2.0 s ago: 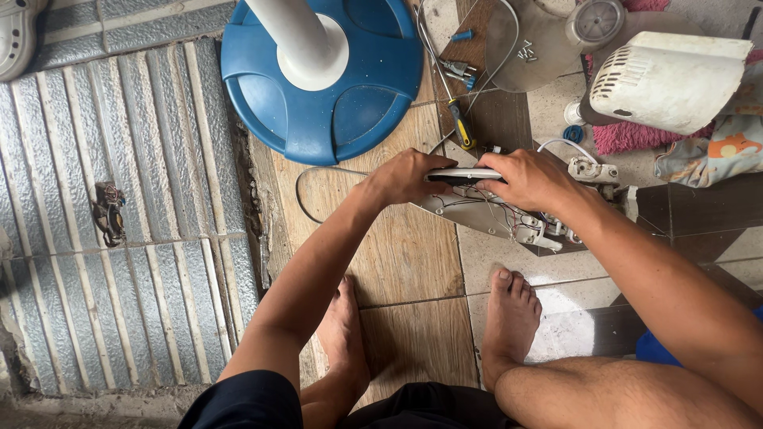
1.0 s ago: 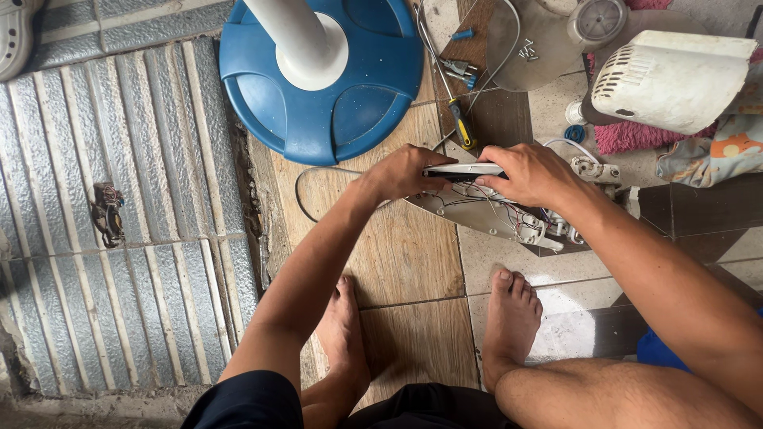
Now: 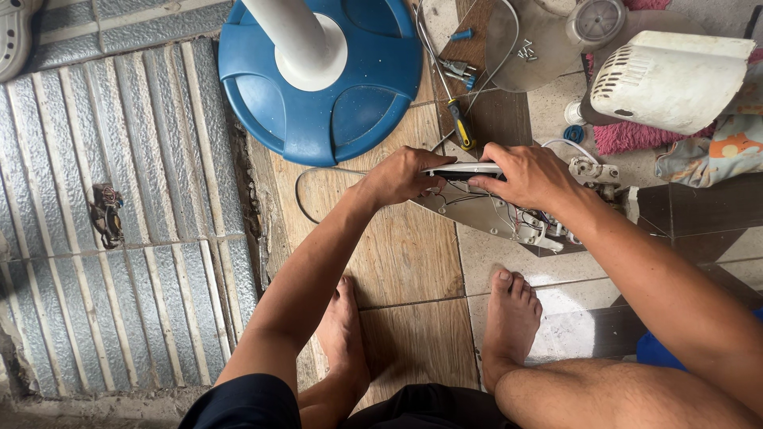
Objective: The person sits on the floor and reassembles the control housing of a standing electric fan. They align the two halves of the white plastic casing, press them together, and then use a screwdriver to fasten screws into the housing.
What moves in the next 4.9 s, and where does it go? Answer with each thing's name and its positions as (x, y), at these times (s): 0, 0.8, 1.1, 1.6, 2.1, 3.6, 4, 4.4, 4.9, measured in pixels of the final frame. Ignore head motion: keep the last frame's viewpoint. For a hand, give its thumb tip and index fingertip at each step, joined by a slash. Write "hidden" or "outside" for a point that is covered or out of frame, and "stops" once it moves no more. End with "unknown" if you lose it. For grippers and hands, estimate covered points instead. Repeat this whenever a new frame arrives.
blue and white control panel cover: (471, 170) (474, 169) (474, 169) (478, 168) (491, 178) (494, 167) (490, 170) (467, 170) (483, 164)
white rear casing half: (479, 212) (479, 212) (479, 212) (479, 212) (479, 212) (474, 203) (466, 198) (455, 194) (447, 186)
left hand: (443, 186)/(456, 160) (441, 187)/(459, 155) (441, 188)/(458, 158) (446, 182)/(457, 150) (442, 195)/(450, 157) (450, 186)/(423, 177) (441, 182)/(436, 174) (416, 162)/(424, 160) (405, 152)/(430, 146)
right hand: (471, 183)/(490, 161) (465, 179)/(492, 165) (466, 179)/(493, 165) (470, 178)/(494, 160) (474, 184)/(478, 151) (479, 172)/(489, 152) (475, 177)/(482, 133) (452, 180)/(473, 131) (471, 137)/(464, 155)

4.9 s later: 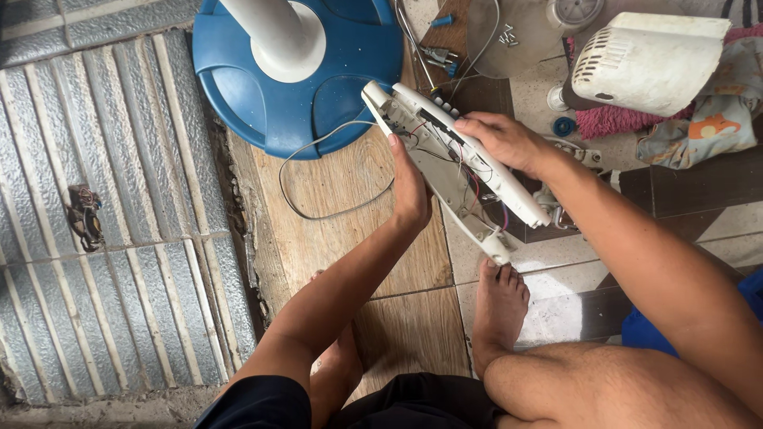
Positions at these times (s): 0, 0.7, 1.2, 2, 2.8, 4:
blue and white control panel cover: (471, 153) (469, 155) (464, 159) (459, 156) (446, 156) (442, 122)
white rear casing half: (435, 176) (430, 174) (433, 177) (434, 180) (430, 178) (429, 145)
left hand: (391, 142)/(417, 135) (411, 133)/(421, 141) (423, 137)/(412, 155) (406, 139)/(415, 139) (421, 134)/(417, 136) (424, 117)/(418, 108)
right hand: (459, 125)/(452, 144) (457, 131)/(456, 146) (454, 140)/(453, 149) (447, 136)/(447, 141) (454, 132)/(450, 142) (468, 176)/(476, 127)

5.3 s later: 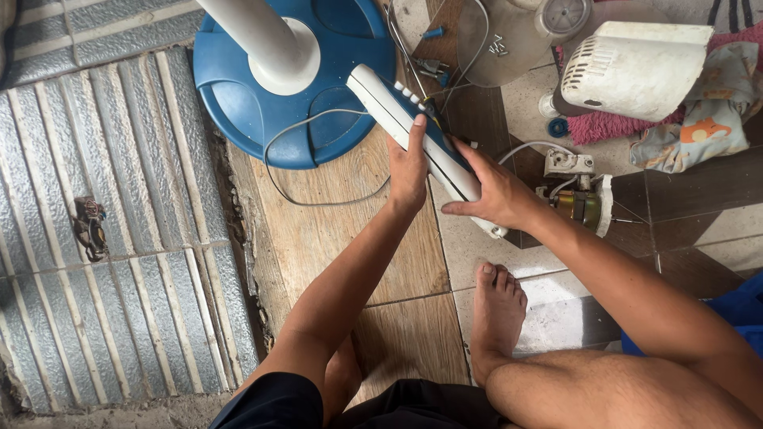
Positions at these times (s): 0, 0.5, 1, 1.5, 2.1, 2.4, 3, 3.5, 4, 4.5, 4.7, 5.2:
blue and white control panel cover: (429, 137) (421, 127) (445, 114) (442, 125) (442, 137) (435, 144) (445, 151) (456, 141) (459, 136) (459, 128) (458, 136) (453, 141)
white rear casing half: (417, 149) (409, 136) (439, 127) (441, 138) (438, 135) (432, 134) (438, 145) (450, 134) (453, 131) (452, 124) (446, 132) (442, 136)
left hand: (420, 120)/(411, 116) (413, 121)/(396, 120) (450, 175)/(421, 153) (432, 161)/(419, 116) (427, 168)/(409, 126) (427, 168)/(413, 140) (440, 145)/(442, 171) (450, 119)/(469, 144) (460, 116)/(468, 142) (449, 112)/(469, 139) (437, 115)/(465, 135) (436, 117)/(466, 135)
right hand: (444, 213)/(457, 136) (448, 192)/(467, 140) (490, 156)/(497, 110) (486, 158)/(499, 119) (478, 153)/(476, 104) (493, 119)/(548, 78) (479, 113)/(491, 105) (446, 175)/(450, 211) (433, 180)/(420, 189) (440, 197)/(432, 176) (452, 189)/(438, 188) (451, 191)/(444, 190)

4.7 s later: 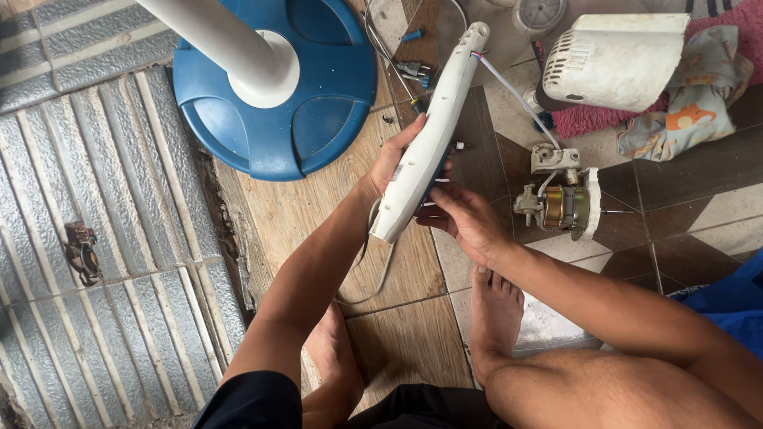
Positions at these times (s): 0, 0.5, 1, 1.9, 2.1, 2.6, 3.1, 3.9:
blue and white control panel cover: (441, 137) (437, 141) (434, 146) (430, 148) (427, 148) (423, 145) (437, 155) (437, 181)
white rear casing half: (429, 133) (425, 138) (419, 142) (413, 145) (412, 145) (411, 137) (425, 147) (426, 174)
yellow and black screwdriver: (415, 101) (415, 101) (415, 101) (415, 101) (415, 101) (415, 101) (415, 101) (402, 69)
left hand: (419, 116)/(449, 135) (418, 119)/(450, 134) (422, 128)/(459, 134) (415, 118)/(459, 137) (413, 118)/(459, 137) (407, 114)/(444, 138) (438, 150)/(450, 170) (440, 171)/(442, 175)
right hand: (438, 191)/(424, 190) (438, 192)/(431, 191) (432, 199)/(432, 191) (425, 208)/(429, 186) (424, 209)/(428, 184) (464, 171)/(469, 165) (461, 176)/(458, 167) (409, 89)/(426, 81)

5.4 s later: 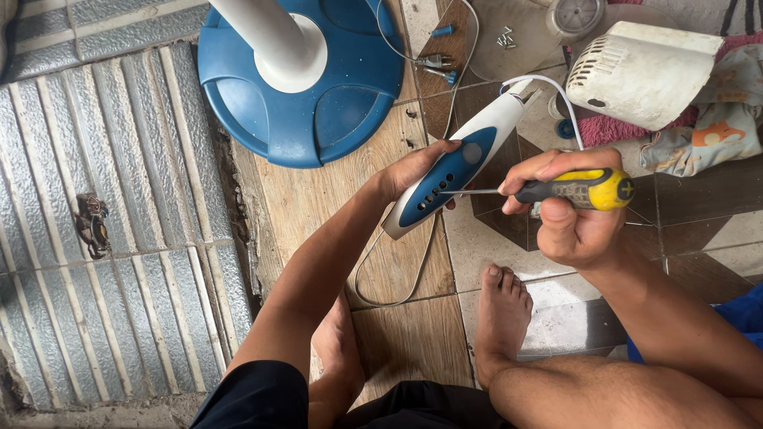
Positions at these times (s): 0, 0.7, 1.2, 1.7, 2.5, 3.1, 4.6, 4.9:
blue and white control panel cover: (461, 161) (461, 159) (461, 159) (462, 161) (458, 165) (457, 170) (472, 174) (465, 176)
white rear casing half: (453, 153) (453, 151) (452, 151) (454, 152) (452, 150) (455, 156) (468, 165) (462, 168)
yellow and black screwdriver: (525, 192) (514, 207) (509, 200) (508, 190) (612, 20) (463, 30) (429, 42) (429, 42)
left hand: (458, 143)/(467, 167) (457, 142)/(467, 167) (458, 143)/(467, 164) (459, 143)/(467, 169) (461, 150)/(457, 162) (468, 165)/(457, 155) (414, 205)/(407, 160) (411, 202)/(408, 160)
right hand: (548, 206)/(554, 167) (529, 237)/(541, 189) (529, 227)/(541, 181) (524, 214)/(535, 177) (678, 35)/(676, 12) (464, 66)/(487, 47) (517, 161)/(487, 124) (490, 199)/(503, 149)

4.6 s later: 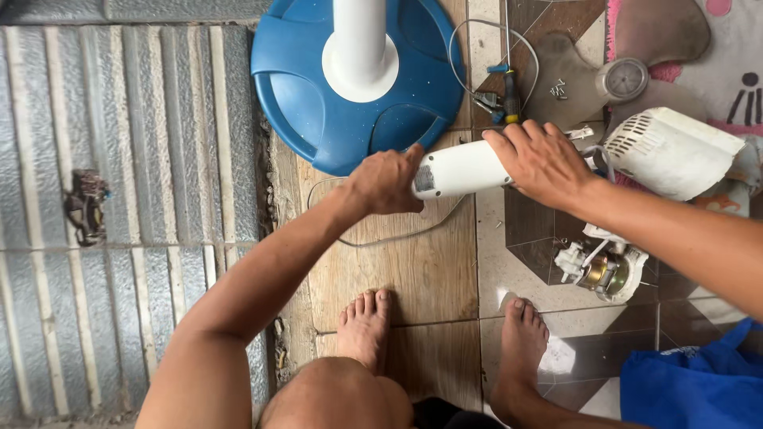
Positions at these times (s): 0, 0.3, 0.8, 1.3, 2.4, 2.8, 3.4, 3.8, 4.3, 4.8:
blue and white control panel cover: (475, 176) (467, 177) (465, 185) (445, 167) (446, 170) (445, 169) (442, 168) (436, 167) (432, 145) (436, 140)
white rear casing half: (471, 167) (463, 169) (463, 179) (444, 158) (444, 164) (444, 163) (440, 163) (434, 162) (429, 139) (434, 134)
yellow and black screwdriver: (509, 72) (509, 72) (509, 72) (509, 72) (509, 72) (509, 72) (509, 72) (488, 35) (610, 137) outside
small dark screw: hidden hidden hidden (519, 196) (498, 126) (499, 127) (491, 125) (491, 125) (494, 115) (499, 101)
left hand: (416, 205)/(409, 159) (410, 201)/(410, 159) (459, 209)/(453, 185) (436, 183)/(424, 166) (436, 194)/(423, 165) (436, 194)/(421, 165) (434, 192)/(420, 164) (431, 186)/(416, 163) (431, 156)/(413, 138) (434, 155)/(418, 130)
right hand: (515, 165)/(492, 128) (490, 200)/(503, 153) (484, 197)/(494, 149) (510, 198)/(524, 190) (500, 134)/(502, 121) (499, 133)/(503, 125) (516, 112)/(517, 109) (503, 73)/(523, 63) (621, 151)/(639, 122) (601, 175)/(618, 145)

